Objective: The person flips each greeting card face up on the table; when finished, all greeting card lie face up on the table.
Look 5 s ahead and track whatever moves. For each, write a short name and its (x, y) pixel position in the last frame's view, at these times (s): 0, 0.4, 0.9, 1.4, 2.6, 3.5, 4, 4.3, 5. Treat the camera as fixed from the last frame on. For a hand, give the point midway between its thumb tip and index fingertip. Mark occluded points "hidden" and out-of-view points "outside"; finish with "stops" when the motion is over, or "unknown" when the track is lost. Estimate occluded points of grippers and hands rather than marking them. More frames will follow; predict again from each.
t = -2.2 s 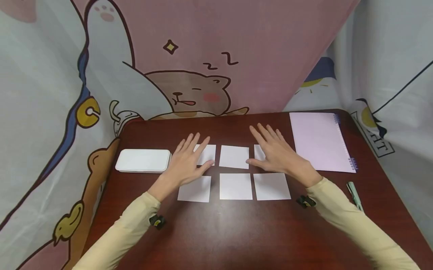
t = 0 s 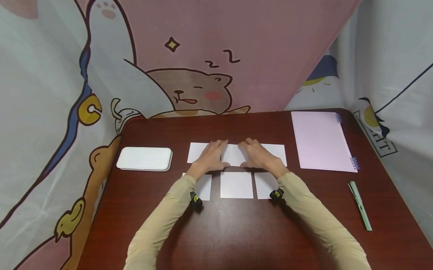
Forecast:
white greeting card with red calligraphy: (234, 155) (235, 155) (235, 154) (236, 146) (236, 154) stops
left hand: (233, 152) (234, 151) (233, 147) (232, 143) (233, 164) (233, 163) (245, 148) (255, 143) (268, 152)
right hand: (245, 156) (246, 153) (248, 145) (250, 141) (249, 163) (252, 161) (264, 147) (271, 146) (278, 153)

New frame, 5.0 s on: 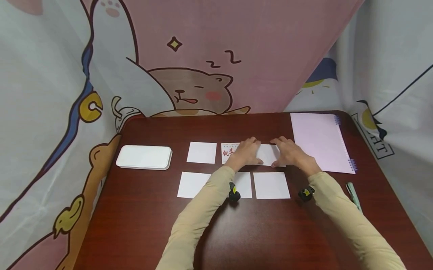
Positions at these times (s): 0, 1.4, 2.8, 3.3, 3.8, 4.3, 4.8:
left hand: (267, 152) (268, 147) (270, 156) (269, 162) (266, 160) (245, 146) (215, 141)
right hand: (277, 153) (280, 147) (284, 154) (283, 161) (282, 162) (269, 149) (243, 139)

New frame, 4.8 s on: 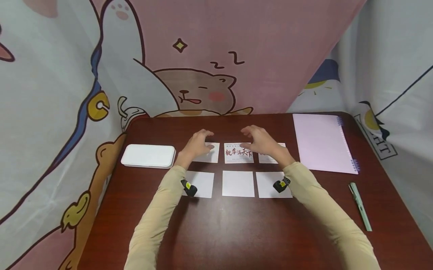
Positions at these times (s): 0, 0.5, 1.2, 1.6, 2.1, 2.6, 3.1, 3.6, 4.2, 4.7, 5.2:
white greeting card with red calligraphy: (205, 152) (205, 152) (205, 151) (205, 152) (204, 149) (203, 141) (204, 149) (205, 154) stops
left hand: (218, 140) (206, 145) (205, 150) (206, 151) (204, 143) (201, 141) (202, 155) (202, 162) (201, 164) (200, 171) (197, 179)
right hand: (246, 139) (224, 140) (216, 150) (215, 150) (217, 143) (217, 139) (217, 155) (217, 163) (218, 164) (213, 166) (211, 183)

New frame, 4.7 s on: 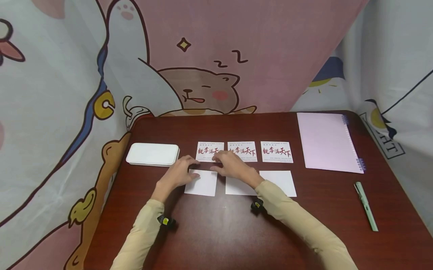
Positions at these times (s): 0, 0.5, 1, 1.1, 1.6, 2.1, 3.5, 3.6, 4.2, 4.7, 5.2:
left hand: (203, 170) (200, 177) (200, 179) (200, 180) (200, 182) (199, 173) (202, 192) (202, 192) (203, 193) (208, 189) (225, 180)
right hand: (216, 165) (214, 181) (214, 185) (214, 186) (215, 183) (215, 174) (219, 192) (219, 192) (219, 193) (225, 189) (239, 180)

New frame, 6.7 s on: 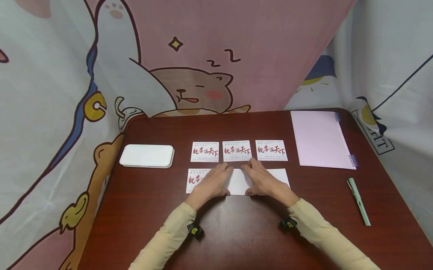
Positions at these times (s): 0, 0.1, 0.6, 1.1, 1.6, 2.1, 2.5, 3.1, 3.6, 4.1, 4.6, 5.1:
left hand: (236, 182) (236, 181) (238, 173) (239, 183) (239, 191) (239, 193) (239, 193) (258, 178) (272, 180) (272, 183) (273, 180) (276, 170)
right hand: (248, 181) (248, 180) (251, 171) (252, 181) (252, 190) (251, 193) (253, 191) (272, 180) (280, 179) (282, 178) (284, 174) (294, 168)

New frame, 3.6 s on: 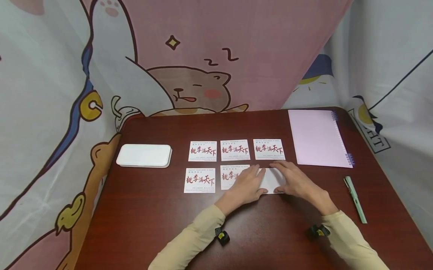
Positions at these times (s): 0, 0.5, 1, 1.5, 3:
left hand: (270, 179) (270, 183) (271, 179) (274, 169) (274, 190)
right hand: (278, 178) (280, 177) (282, 173) (292, 167) (290, 189)

